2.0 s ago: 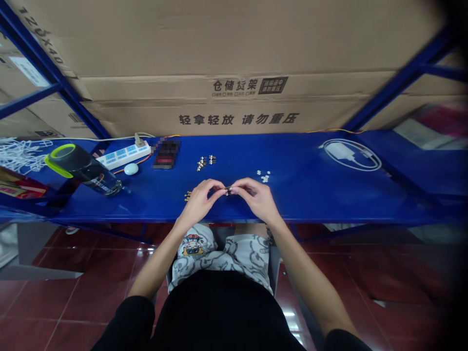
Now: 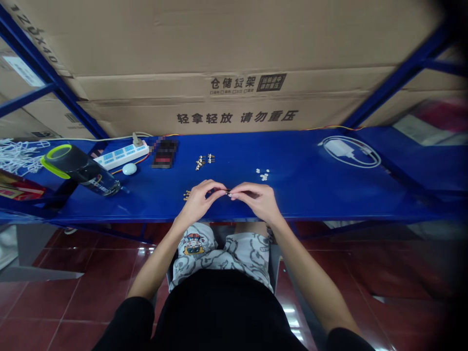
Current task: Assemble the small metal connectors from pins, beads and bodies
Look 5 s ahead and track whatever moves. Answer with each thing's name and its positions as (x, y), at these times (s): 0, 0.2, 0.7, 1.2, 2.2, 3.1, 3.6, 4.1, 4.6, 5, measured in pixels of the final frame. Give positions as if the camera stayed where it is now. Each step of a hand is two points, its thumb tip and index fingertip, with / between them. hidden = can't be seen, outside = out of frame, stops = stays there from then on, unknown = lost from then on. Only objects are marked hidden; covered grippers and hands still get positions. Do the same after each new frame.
left hand: (227, 192)/(228, 192) (227, 194)/(228, 193) (225, 191)/(227, 190) (228, 194)/(229, 191) (224, 188)/(225, 188) (218, 189)/(221, 185) stops
right hand: (233, 194)/(231, 194) (232, 195)/(230, 194) (230, 194)/(229, 194) (233, 190)/(231, 190) (232, 187)/(231, 188) (233, 184)/(230, 187) (239, 185)/(230, 179) stops

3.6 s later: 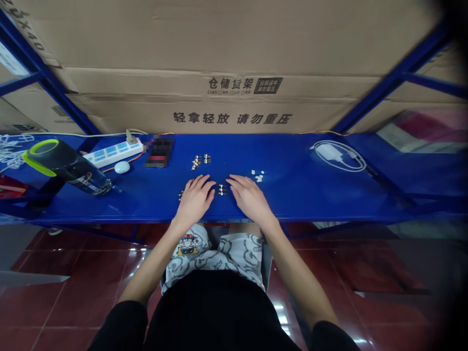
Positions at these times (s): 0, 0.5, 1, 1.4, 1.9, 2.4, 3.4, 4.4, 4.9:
left hand: (213, 190)/(216, 183) (213, 189)/(217, 184) (213, 190)/(216, 184) (213, 190)/(216, 183) (213, 190)/(215, 183) (213, 189)/(216, 183) (213, 189)/(216, 183) (190, 186)/(190, 188) (191, 185)/(195, 187)
right hand: (234, 186)/(225, 179) (233, 187)/(224, 180) (233, 186)/(224, 180) (233, 186)/(225, 179) (233, 186)/(225, 180) (239, 181)/(244, 169) (239, 182)/(240, 170) (239, 182)/(234, 184) (238, 183)/(234, 184)

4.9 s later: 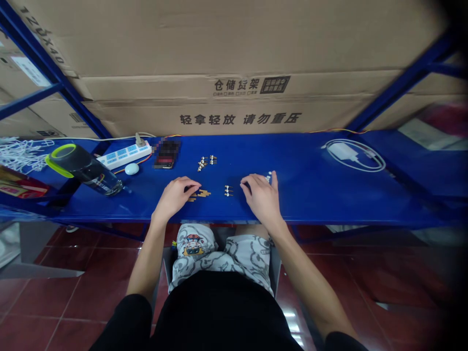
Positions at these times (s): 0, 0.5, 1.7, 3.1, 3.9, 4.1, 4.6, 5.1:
brass pin connector: (200, 187) (191, 189) (192, 186) (227, 191) (230, 195) (229, 196) (229, 193) (232, 182)
left hand: (197, 186)/(202, 187) (190, 189)/(192, 191) (188, 185)/(190, 186) (227, 193)/(230, 189) (229, 197)/(233, 193) (229, 197)/(233, 192) (226, 193)/(229, 191) (218, 188)/(224, 185)
right hand: (245, 183)/(240, 185) (246, 183)/(240, 185) (243, 184)/(238, 184) (232, 194)/(232, 194) (231, 197)/(228, 196) (232, 199)/(228, 199) (232, 194)/(231, 194) (238, 181)/(235, 183)

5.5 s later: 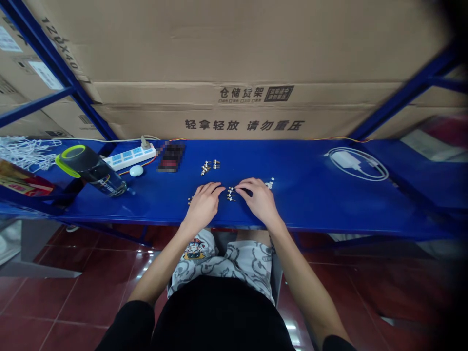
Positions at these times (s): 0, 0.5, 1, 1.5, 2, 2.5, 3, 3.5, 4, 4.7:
right hand: (239, 187)/(236, 190) (243, 190)/(234, 187) (248, 189)/(237, 183) (246, 194)/(232, 188) (245, 193)/(232, 188) (246, 192)/(236, 184) (244, 192)/(238, 182) (245, 192)/(237, 182) (235, 195)/(232, 178) (225, 210)/(229, 185)

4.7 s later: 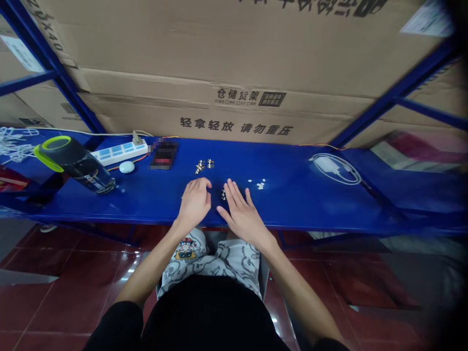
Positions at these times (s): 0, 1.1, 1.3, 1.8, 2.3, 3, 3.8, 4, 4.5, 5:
metal pin connector with white bead: (224, 194) (212, 174) (210, 171) stops
metal pin connector with white bead: (223, 198) (212, 178) (210, 175) stops
brass pin connector: (224, 189) (213, 171) (210, 167) stops
brass pin connector: hidden hidden hidden (200, 190) (199, 186) (223, 192) (225, 191) stops
left hand: (204, 192)/(213, 188) (202, 187)/(207, 185) (189, 182)/(196, 179) (197, 188)/(197, 190) (195, 184)/(194, 186) (220, 192)/(219, 194) (222, 191)/(223, 191) stops
right hand: (219, 209)/(223, 184) (204, 183)/(204, 165) (221, 183)/(220, 164) (256, 185)/(251, 178) (240, 188)/(238, 189) (228, 195)/(220, 192) (229, 193)/(225, 188) stops

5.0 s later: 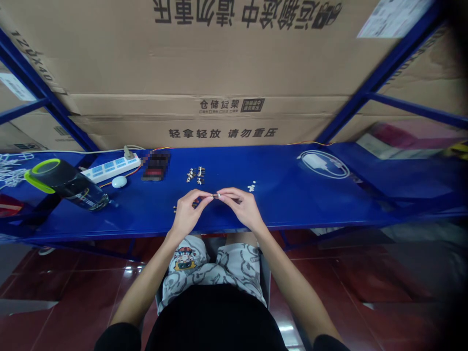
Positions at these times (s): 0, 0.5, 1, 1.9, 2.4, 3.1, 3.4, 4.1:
left hand: (212, 197)/(213, 198) (214, 202)/(215, 202) (213, 201)/(214, 201) (205, 200)/(210, 193) (206, 200)/(210, 193) (206, 200)/(210, 193) (206, 200)/(210, 193) (181, 190)/(184, 189)
right hand: (220, 197)/(218, 194) (216, 201)/(215, 199) (218, 201)/(215, 204) (224, 198)/(218, 190) stops

